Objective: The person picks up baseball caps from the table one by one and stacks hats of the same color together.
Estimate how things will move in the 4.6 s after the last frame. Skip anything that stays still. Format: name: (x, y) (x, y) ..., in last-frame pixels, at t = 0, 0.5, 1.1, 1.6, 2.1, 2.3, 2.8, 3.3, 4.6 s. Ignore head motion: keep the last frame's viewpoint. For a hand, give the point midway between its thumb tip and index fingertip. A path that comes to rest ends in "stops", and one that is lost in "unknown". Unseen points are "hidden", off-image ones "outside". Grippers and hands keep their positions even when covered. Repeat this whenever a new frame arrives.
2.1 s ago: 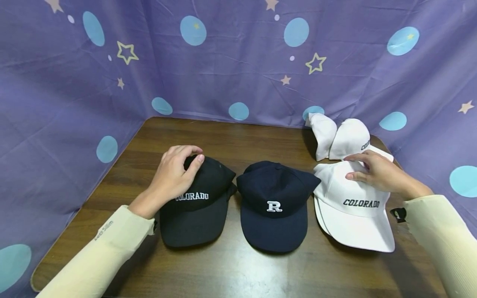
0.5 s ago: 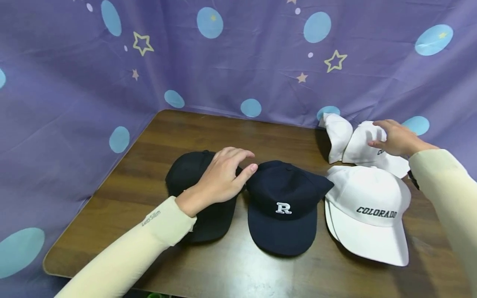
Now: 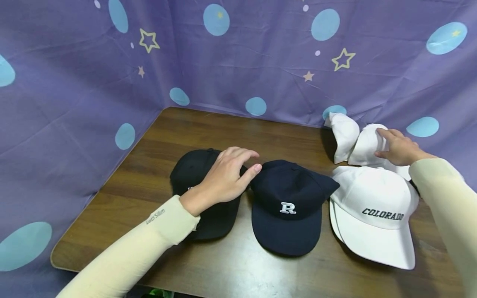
white Colorado baseball cap: (374, 151) (380, 154) (391, 156) (418, 143) (430, 143) (428, 152) (418, 177) (400, 199) (375, 214)
right hand: (372, 141) (377, 146) (396, 141) (435, 123) (455, 120) (453, 127) (441, 150) (418, 177) (373, 193)

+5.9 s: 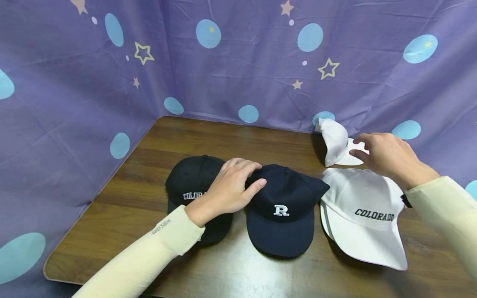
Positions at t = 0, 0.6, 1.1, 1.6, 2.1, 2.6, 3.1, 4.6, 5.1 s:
white Colorado baseball cap: (338, 144) (338, 144) (336, 145) (335, 145) (344, 152) (359, 156) (377, 145) (407, 174) (392, 198)
left hand: (258, 174) (257, 174) (256, 174) (255, 174) (256, 173) (257, 173) (257, 171) (265, 178) (268, 176)
right hand: (346, 149) (333, 131) (333, 133) (334, 140) (340, 149) (357, 145) (385, 129) (427, 151) (402, 175)

